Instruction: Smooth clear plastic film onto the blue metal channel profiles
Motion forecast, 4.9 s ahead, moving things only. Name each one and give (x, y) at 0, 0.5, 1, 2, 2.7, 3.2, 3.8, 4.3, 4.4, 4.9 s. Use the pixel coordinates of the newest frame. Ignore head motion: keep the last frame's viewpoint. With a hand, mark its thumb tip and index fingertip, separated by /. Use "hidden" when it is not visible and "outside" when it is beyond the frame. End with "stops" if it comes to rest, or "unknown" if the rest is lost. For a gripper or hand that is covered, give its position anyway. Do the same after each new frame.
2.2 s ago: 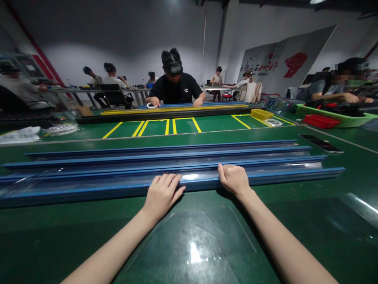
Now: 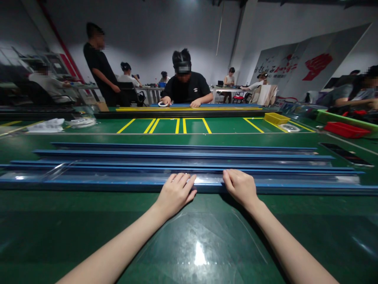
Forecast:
blue metal channel with clear film: (185, 181) (186, 181) (186, 181) (186, 181) (191, 181) (202, 182) stops
left hand: (195, 189)/(196, 177) (195, 190)/(184, 186) (195, 190)/(183, 188) (196, 190)/(183, 187) (194, 189)/(195, 179) (195, 189)/(193, 179) (196, 188)/(192, 180) (196, 188)/(186, 187) stops
right hand: (224, 172)/(228, 182) (224, 172)/(227, 182) (224, 172)/(228, 182) (225, 172)/(228, 182) (230, 171)/(233, 182) (246, 170)/(248, 181) stops

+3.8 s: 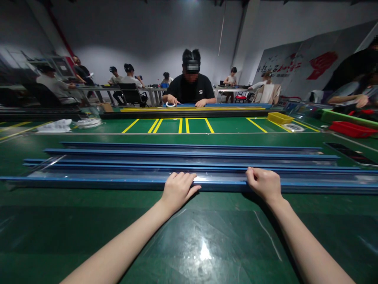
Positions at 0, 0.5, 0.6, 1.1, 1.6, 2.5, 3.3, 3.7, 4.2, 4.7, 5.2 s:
blue metal channel with clear film: (206, 180) (206, 180) (206, 180) (206, 179) (206, 179) (216, 180) stops
left hand: (200, 187)/(195, 178) (200, 186)/(190, 185) (200, 186)/(190, 185) (200, 185)/(190, 184) (199, 185)/(190, 184) (198, 185)/(190, 184) (198, 184)/(188, 185) (198, 184)/(189, 183) stops
right hand: (248, 169)/(251, 180) (249, 169)/(250, 179) (249, 169)/(250, 179) (248, 168)/(249, 178) (245, 168)/(248, 178) (232, 169)/(235, 179) stops

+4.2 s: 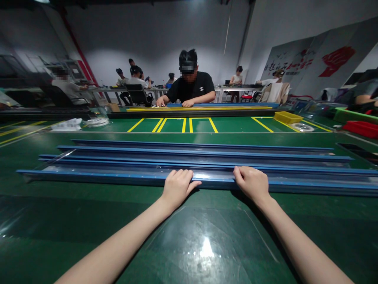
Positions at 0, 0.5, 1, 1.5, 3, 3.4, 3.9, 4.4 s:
blue metal channel with clear film: (219, 178) (218, 178) (218, 178) (218, 178) (244, 181) (244, 181) (243, 180) (257, 180)
left hand: (201, 183)/(190, 181) (201, 182)/(189, 181) (200, 182)/(191, 180) (200, 182)/(192, 181) (201, 185)/(196, 176) (202, 185)/(194, 179) (201, 186)/(195, 178) (201, 184)/(198, 173)
right hand: (235, 168)/(238, 178) (235, 168)/(238, 178) (236, 168)/(239, 178) (227, 170)/(233, 180) (263, 169)/(266, 180) (238, 171)/(243, 182) (229, 167)/(233, 179) (250, 165)/(253, 176)

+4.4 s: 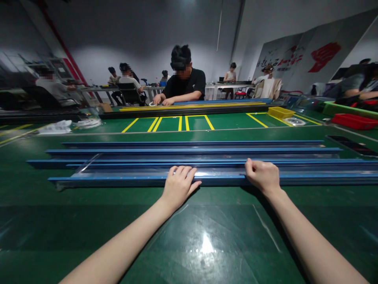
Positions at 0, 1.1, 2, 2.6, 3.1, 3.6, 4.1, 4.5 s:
left hand: (200, 182)/(197, 171) (201, 182)/(190, 181) (201, 181)/(190, 179) (200, 181)/(190, 179) (201, 181)/(191, 178) (202, 181)/(191, 179) (201, 181)/(191, 179) (198, 181)/(195, 174)
right hand: (248, 161)/(250, 171) (247, 161)/(249, 171) (233, 164)/(238, 174) (230, 166)/(236, 174) (224, 167)/(229, 175) (224, 165)/(229, 175) (224, 167)/(228, 174) (227, 164)/(230, 173)

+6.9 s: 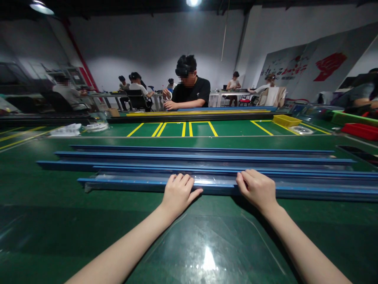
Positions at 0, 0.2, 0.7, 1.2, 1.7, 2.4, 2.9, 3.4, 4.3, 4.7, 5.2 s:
right hand: (239, 175)/(244, 184) (238, 175)/(243, 185) (234, 174)/(239, 184) stops

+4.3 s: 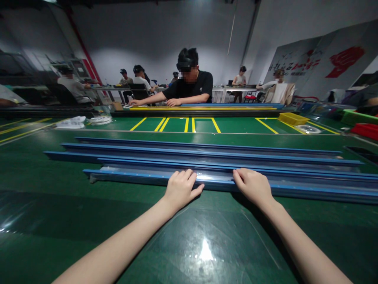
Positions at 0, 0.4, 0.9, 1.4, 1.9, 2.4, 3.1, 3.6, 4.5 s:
blue metal channel with clear film: (288, 185) (287, 185) (288, 185) (288, 185) (296, 185) (311, 188) (308, 187) stops
right hand: (235, 171)/(238, 181) (234, 171)/(237, 181) (235, 172)/(238, 181) (239, 170)/(242, 180) (247, 170)/(250, 180) (267, 172)/(271, 183) (233, 173)/(237, 183) (232, 170)/(234, 181) (229, 172)/(233, 182)

